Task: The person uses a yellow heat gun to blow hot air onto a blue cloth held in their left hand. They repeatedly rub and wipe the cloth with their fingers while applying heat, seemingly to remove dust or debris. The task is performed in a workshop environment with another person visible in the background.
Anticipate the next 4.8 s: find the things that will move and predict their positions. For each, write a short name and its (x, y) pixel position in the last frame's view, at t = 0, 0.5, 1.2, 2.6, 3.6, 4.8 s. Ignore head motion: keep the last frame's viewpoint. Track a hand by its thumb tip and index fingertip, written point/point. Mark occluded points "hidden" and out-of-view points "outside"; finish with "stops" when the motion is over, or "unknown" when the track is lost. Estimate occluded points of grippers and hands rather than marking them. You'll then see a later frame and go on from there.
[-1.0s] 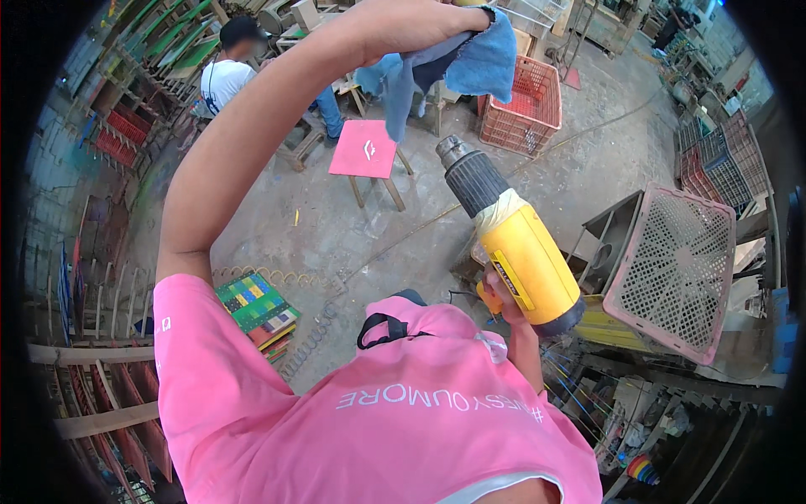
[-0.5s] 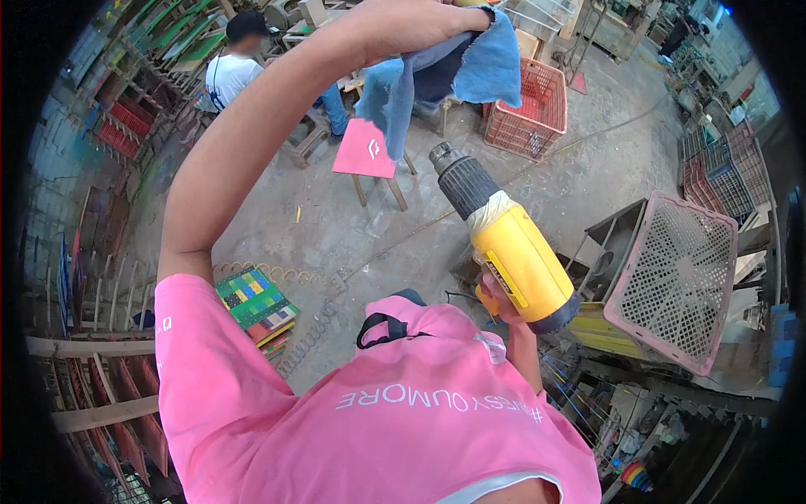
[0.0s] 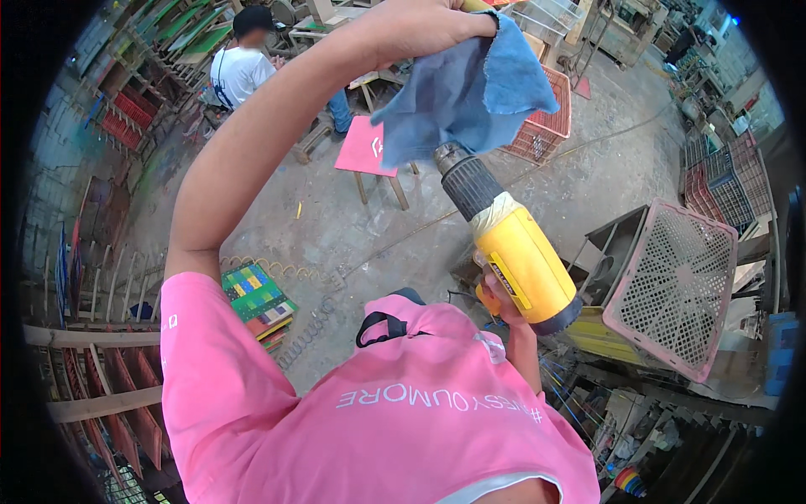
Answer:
yellow heat gun: (513, 249) (515, 250) (513, 255) (532, 248) (544, 249) (496, 251)
blue cloth: (466, 91) (443, 77) (459, 79) (422, 112) (424, 94) (352, 73)
left hand: (493, 26)/(480, 44) (494, 23)/(478, 43) (506, 30)/(491, 51) (450, 79)/(457, 75) (405, 36)/(426, 22) (365, 56)/(378, 30)
right hand: (477, 288)/(486, 259) (480, 286)/(489, 258) (504, 286)/(490, 272) (497, 275)/(509, 255) (514, 279)/(521, 256) (474, 291)/(481, 269)

